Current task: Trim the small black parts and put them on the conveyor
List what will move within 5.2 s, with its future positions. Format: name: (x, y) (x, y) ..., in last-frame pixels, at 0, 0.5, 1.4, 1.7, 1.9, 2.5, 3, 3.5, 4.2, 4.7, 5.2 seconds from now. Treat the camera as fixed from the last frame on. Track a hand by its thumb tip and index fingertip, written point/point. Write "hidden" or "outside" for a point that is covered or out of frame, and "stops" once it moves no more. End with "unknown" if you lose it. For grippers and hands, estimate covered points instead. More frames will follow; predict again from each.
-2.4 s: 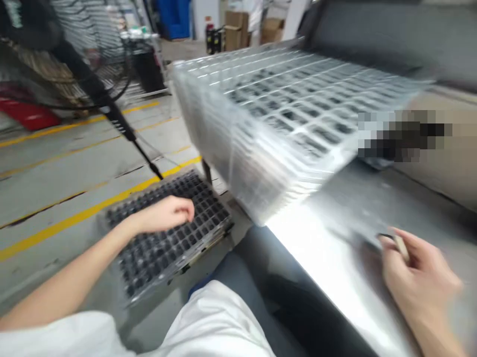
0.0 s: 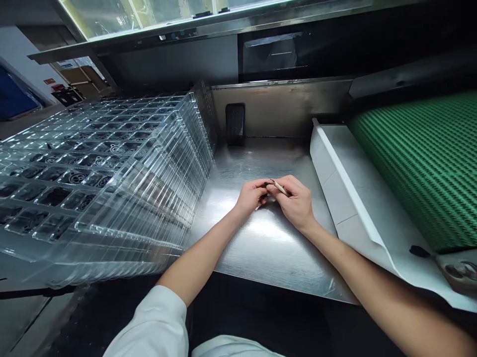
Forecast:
craft knife with pale handle: (280, 187) (284, 188) (272, 198) (282, 193) (288, 184) (293, 184) (290, 184) (279, 184) stops
bunch of small black parts: (266, 193) (261, 193) (262, 199) (263, 194) (266, 188) (273, 186) (270, 186) (261, 180) stops
left hand: (270, 191)/(276, 186) (271, 177)/(273, 189) (253, 167)/(274, 178) (259, 170)/(274, 180) (269, 178)/(275, 177) (277, 177)/(281, 180) (277, 181)/(280, 179) (265, 173)/(269, 170) stops
right hand: (270, 185)/(267, 184) (273, 185)/(269, 188) (262, 195)/(258, 194) (267, 188)/(266, 194) (276, 181)/(275, 189) (279, 182)/(277, 189) (277, 181)/(276, 189) stops

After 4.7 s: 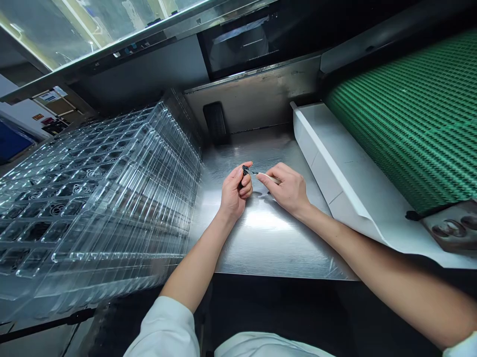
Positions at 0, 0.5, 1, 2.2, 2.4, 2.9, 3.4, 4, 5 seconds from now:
craft knife with pale handle: (265, 176) (264, 178) (268, 175) (256, 189) (262, 183) (272, 170) (268, 174) stops
bunch of small black parts: (244, 175) (244, 174) (245, 175) (249, 178) (248, 178) (257, 180) (252, 183) (255, 181) (246, 175)
left hand: (245, 166)/(250, 165) (245, 166)/(251, 164) (246, 167)/(252, 164) (248, 171)/(249, 172) (247, 173)/(247, 174) (257, 169)/(258, 177) (257, 171)/(260, 173) (259, 171)/(263, 172) (249, 169)/(250, 166)
right hand: (258, 174)/(266, 184) (258, 174)/(266, 184) (261, 171)/(267, 181) (253, 190)/(250, 187) (256, 184)/(252, 184) (259, 172)/(264, 184) (255, 176)/(255, 179) (259, 174)/(259, 178) (262, 171)/(261, 179)

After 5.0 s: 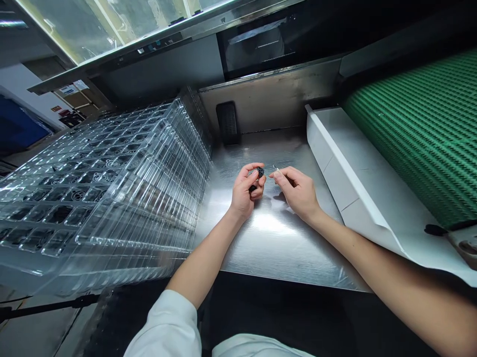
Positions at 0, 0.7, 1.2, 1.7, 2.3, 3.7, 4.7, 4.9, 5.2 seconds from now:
craft knife with pale handle: (280, 174) (276, 179) (276, 179) (275, 180) (274, 180) (272, 188) (283, 179) (284, 176) (280, 174)
bunch of small black parts: (258, 176) (255, 174) (255, 174) (255, 175) (257, 175) (250, 182) (267, 184) (269, 181) (266, 179)
left hand: (262, 170)/(262, 167) (257, 169)/(258, 166) (257, 168)/(258, 165) (256, 168)/(258, 165) (257, 167)/(259, 165) (243, 169)/(251, 169) (269, 173)/(273, 176) (271, 174)/(273, 173) (268, 171)/(270, 172)
right hand: (275, 172)/(272, 181) (268, 177)/(275, 189) (269, 176)/(277, 189) (268, 176)/(278, 189) (268, 177)/(272, 188) (262, 188)/(262, 186) (274, 177)/(272, 185) stops

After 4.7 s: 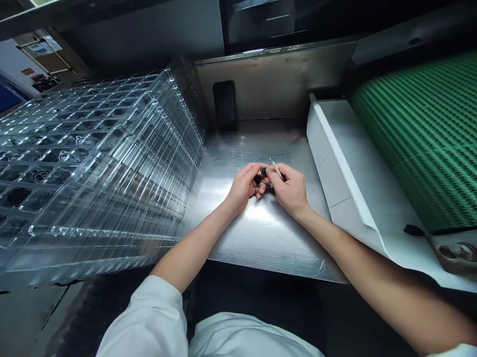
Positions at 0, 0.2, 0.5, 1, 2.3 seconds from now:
craft knife with pale handle: (278, 172) (279, 169) (276, 167) (276, 170) (266, 173)
bunch of small black parts: (261, 176) (263, 173) (261, 171) (260, 173) (250, 165)
left hand: (264, 165)/(268, 168) (266, 166)/(268, 165) (263, 163)/(265, 164) (264, 162)/(265, 165) (249, 156)/(255, 157)

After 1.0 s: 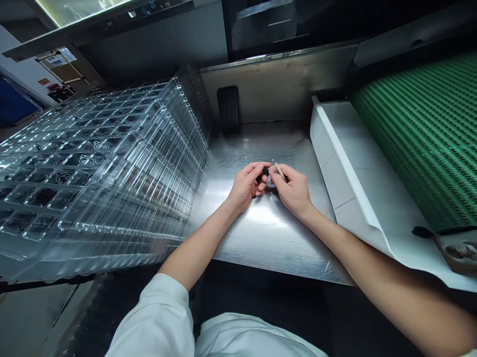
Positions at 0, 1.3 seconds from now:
craft knife with pale handle: (279, 171) (269, 174)
bunch of small black parts: (264, 174) (254, 166)
left hand: (267, 163)/(269, 166) (253, 158)/(259, 159)

